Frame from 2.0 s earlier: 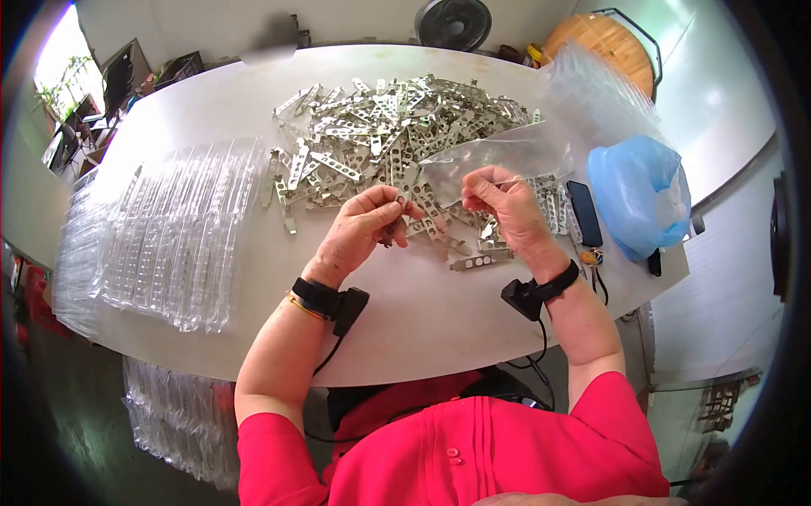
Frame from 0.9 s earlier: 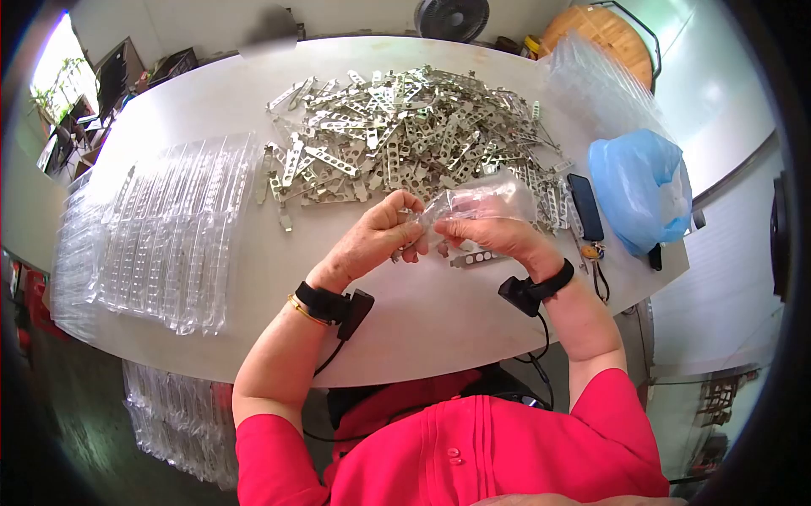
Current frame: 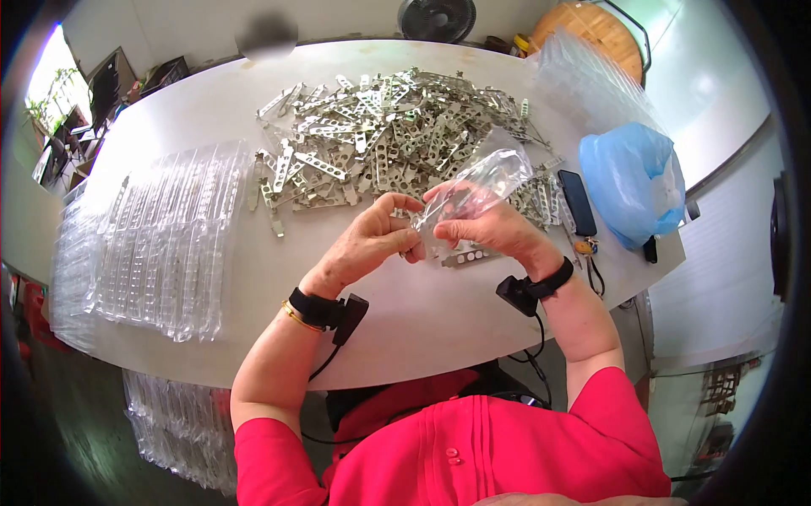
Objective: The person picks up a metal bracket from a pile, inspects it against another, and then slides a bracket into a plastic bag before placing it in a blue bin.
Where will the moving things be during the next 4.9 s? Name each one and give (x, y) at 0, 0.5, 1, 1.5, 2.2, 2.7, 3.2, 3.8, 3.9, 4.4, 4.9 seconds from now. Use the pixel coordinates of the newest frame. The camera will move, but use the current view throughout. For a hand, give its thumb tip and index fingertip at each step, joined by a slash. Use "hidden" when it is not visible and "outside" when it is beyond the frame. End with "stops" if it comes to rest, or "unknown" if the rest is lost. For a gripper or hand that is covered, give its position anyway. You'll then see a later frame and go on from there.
clear plastic bag: (478, 185) (463, 197) (438, 190) (440, 201) (437, 213) (441, 220) (448, 217) (442, 220) (441, 220) (442, 207) (447, 195)
perforated metal bracket: (422, 220) (432, 217) (427, 207) (432, 206) (434, 205) (438, 209) (450, 200) (445, 203) (444, 204) (449, 197) (453, 184)
left hand: (417, 232)/(419, 211) (425, 236)/(434, 210) (411, 224)/(418, 206) (414, 225)/(422, 204) (413, 223)/(420, 212) (418, 229)/(426, 222) (403, 212)/(418, 206) (414, 230)/(420, 220) (412, 228)/(417, 221) (392, 206)/(394, 206) (384, 192)/(389, 191)
right hand: (438, 225)/(431, 202) (420, 258)/(408, 219) (442, 206)/(439, 188) (425, 228)/(422, 226) (455, 202)/(449, 184) (447, 203)/(447, 205) (470, 187)/(468, 192) (472, 186)/(466, 194) (471, 187)/(465, 195) (481, 181)/(476, 189) (489, 173)/(487, 179)

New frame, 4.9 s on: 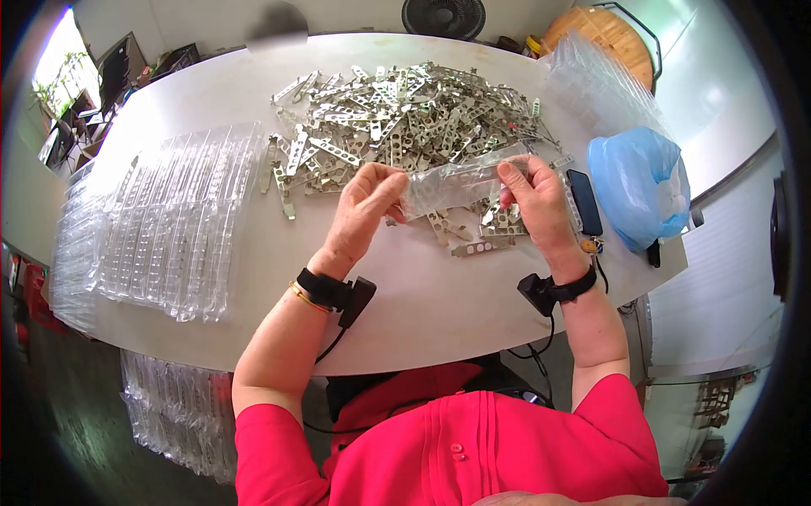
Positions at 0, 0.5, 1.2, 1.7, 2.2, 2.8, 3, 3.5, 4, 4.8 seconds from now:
clear plastic bag: (461, 183) (451, 184) (449, 199) (454, 203) (444, 192) (443, 196) (445, 192) (439, 185) (436, 183) (431, 189)
perforated metal bracket: (468, 173) (457, 177) (448, 201) (449, 200) (438, 192) (438, 193) (438, 187) (435, 184) stops
left hand: (400, 178)/(404, 178) (393, 183)/(394, 187) (439, 211)/(438, 201) (435, 212)/(431, 222) (427, 204)/(427, 211) (430, 208)/(431, 216) (427, 204)/(428, 206) (415, 197)/(415, 199) (417, 195)/(415, 199) (389, 181)/(390, 176)
right hand: (503, 164)/(501, 171) (498, 164)/(493, 169) (465, 189)/(464, 190) (473, 175)/(467, 176) (471, 181)/(468, 181) (455, 190)/(454, 188) (460, 177)/(460, 178) (465, 166)/(464, 165) (454, 171)/(455, 172) (472, 168)/(470, 169)

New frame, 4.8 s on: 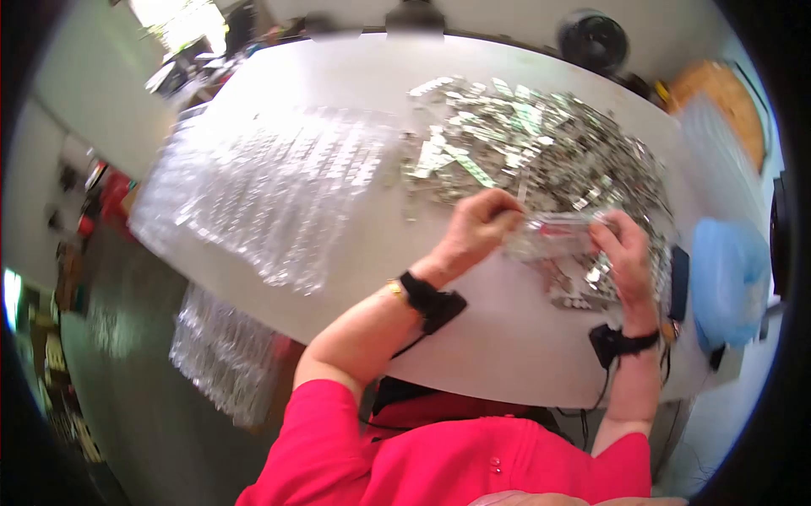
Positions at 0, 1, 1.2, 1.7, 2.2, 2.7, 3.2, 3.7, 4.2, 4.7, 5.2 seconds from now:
clear plastic bag: (554, 235) (560, 252) (558, 261) (553, 261) (220, 151) (206, 172) (212, 178) (217, 179) hidden hidden hidden
perforated metal bracket: (560, 226) (564, 246) (570, 248) (560, 254) (223, 147) (207, 169) (213, 176) (218, 177) hidden hidden hidden
left hand: (517, 215)/(519, 210) (553, 238)/(550, 227) (556, 256)/(551, 244) (536, 259)/(535, 250) (215, 164)/(215, 163) (198, 184)/(197, 185) (203, 193)/(203, 193) (208, 194)/(208, 194) (260, 139)/(254, 127) (546, 182)/(527, 143) (533, 189)/(521, 154)
right hand: (596, 226)/(594, 226) (586, 245)/(582, 242) (584, 251)/(581, 248) (580, 256)/(576, 241) (600, 238)/(591, 224) (597, 238)/(588, 223) (596, 238)/(588, 224) (595, 239)/(587, 226) (609, 231)/(602, 216) stops

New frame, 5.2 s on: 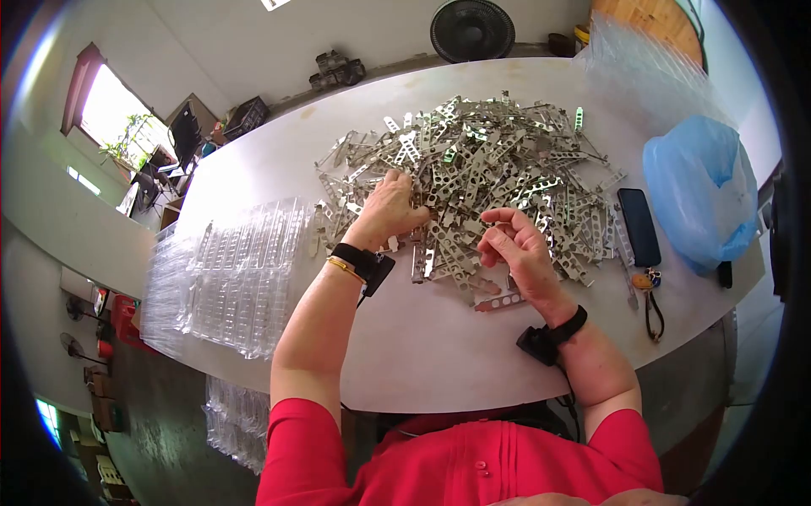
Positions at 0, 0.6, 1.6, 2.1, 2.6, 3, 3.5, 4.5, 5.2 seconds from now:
left hand: (423, 213)/(407, 184) (421, 215)/(405, 185) (400, 267)/(409, 249) (339, 239)/(335, 226) (352, 260)/(354, 249) (337, 251)/(328, 249) (371, 221)/(375, 205) (344, 217)/(349, 213) (437, 260)/(441, 253)

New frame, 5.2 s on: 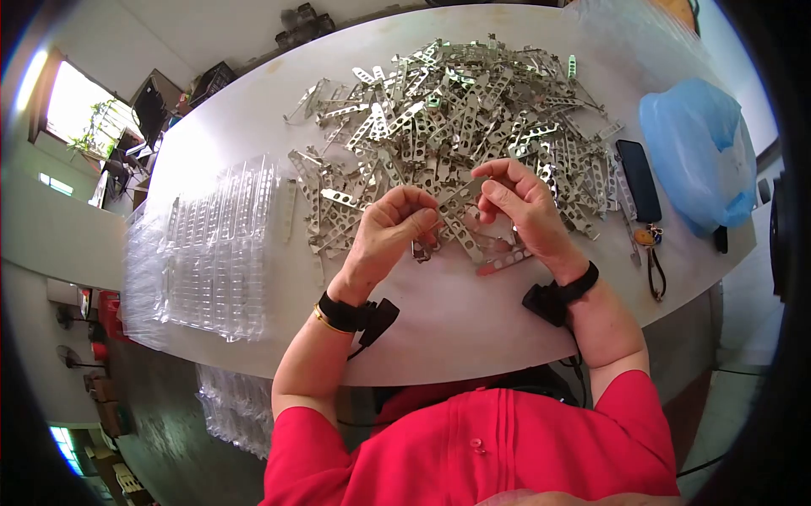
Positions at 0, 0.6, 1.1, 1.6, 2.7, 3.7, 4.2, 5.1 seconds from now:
left hand: (431, 213)/(434, 206) (423, 224)/(431, 203) (404, 213)/(416, 192) (402, 212)/(412, 188) (402, 216)/(413, 192) stops
right hand: (488, 184)/(477, 176) (502, 172)/(494, 170) (497, 178)/(487, 173) (498, 185)/(485, 173) stops

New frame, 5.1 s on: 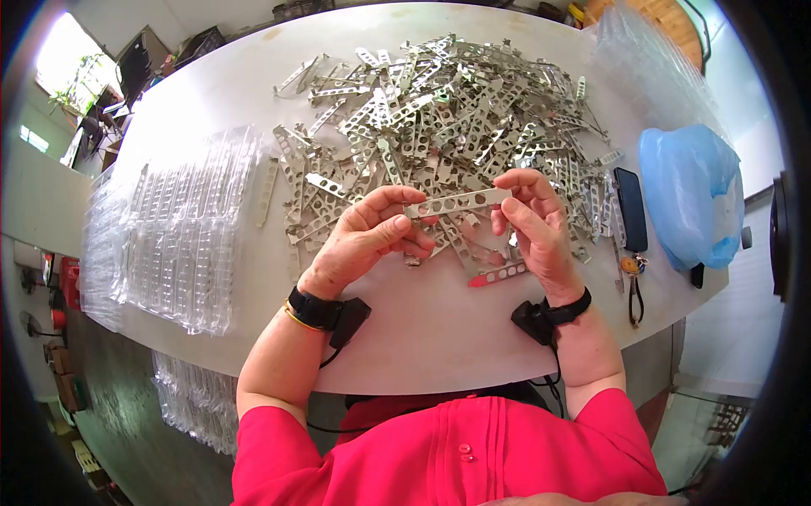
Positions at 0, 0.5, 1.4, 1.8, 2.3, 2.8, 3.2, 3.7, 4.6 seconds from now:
perforated metal bracket: (457, 202) (451, 211) (438, 267) (426, 305) (418, 316) stops
perforated metal bracket: (412, 248) (409, 241) (391, 222) (377, 208) (387, 212) (396, 213) (411, 222) (448, 209) (450, 206)
left hand: (403, 216)/(418, 194) (394, 204)/(413, 227) (379, 196)/(392, 206) (368, 184)/(375, 186) (396, 219)/(393, 203) (399, 217)/(400, 202) (416, 229)/(418, 215) (405, 212)/(412, 202) (396, 204)/(408, 199)
right hand: (508, 199)/(501, 183) (510, 198)/(499, 198) (484, 237)/(480, 235) (460, 291)/(457, 288) (462, 299)/(456, 291) (469, 227)/(466, 204) (475, 215)/(466, 200) (500, 197)/(491, 199) (509, 201)/(492, 188)

